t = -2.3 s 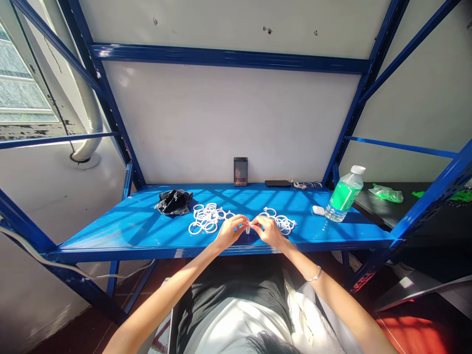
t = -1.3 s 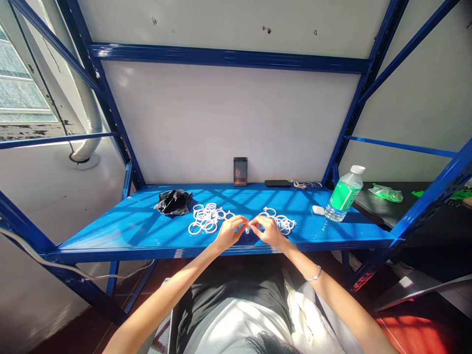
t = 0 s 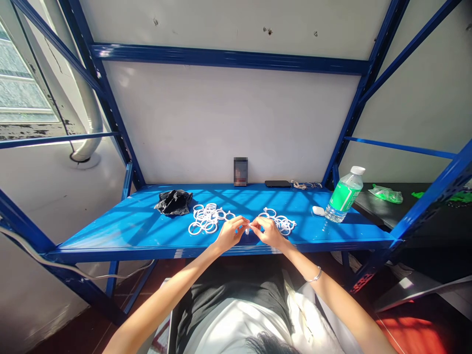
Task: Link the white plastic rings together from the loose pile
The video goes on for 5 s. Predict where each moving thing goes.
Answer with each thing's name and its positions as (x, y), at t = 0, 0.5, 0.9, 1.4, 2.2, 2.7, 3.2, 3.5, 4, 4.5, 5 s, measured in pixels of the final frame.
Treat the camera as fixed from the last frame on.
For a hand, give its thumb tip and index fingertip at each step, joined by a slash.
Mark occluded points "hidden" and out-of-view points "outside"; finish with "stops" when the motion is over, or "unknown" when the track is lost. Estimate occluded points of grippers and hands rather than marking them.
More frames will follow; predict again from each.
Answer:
left hand: (247, 226)/(251, 227) (249, 226)/(251, 221) (252, 228)/(251, 214) (248, 224)/(248, 210) (250, 225)/(247, 212) stops

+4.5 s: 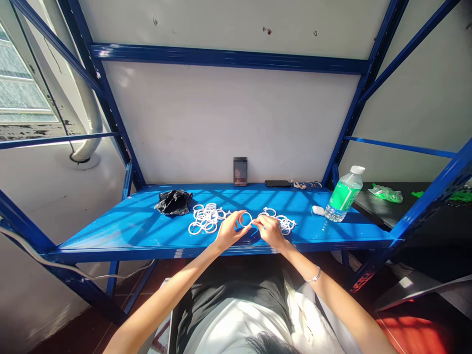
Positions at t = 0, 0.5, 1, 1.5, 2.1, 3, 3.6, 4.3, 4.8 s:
white plastic ring: (246, 219) (246, 220) (246, 220) (246, 220) (245, 220) (247, 221) (246, 221) (227, 210) (214, 211)
left hand: (249, 225)/(247, 213) (250, 226)/(247, 214) (250, 226)/(247, 215) (251, 227)/(247, 216) (250, 226)/(246, 215) (250, 227)/(248, 216) (250, 227)/(248, 214) (232, 211)/(229, 204) (221, 210)/(217, 203)
right hand: (254, 221)/(255, 226) (255, 221)/(255, 226) (255, 221)/(255, 226) (255, 221)/(255, 227) (254, 222)/(253, 222) (256, 224)/(256, 228) (255, 223)/(254, 227) (261, 216)/(260, 208) (258, 218)/(256, 214)

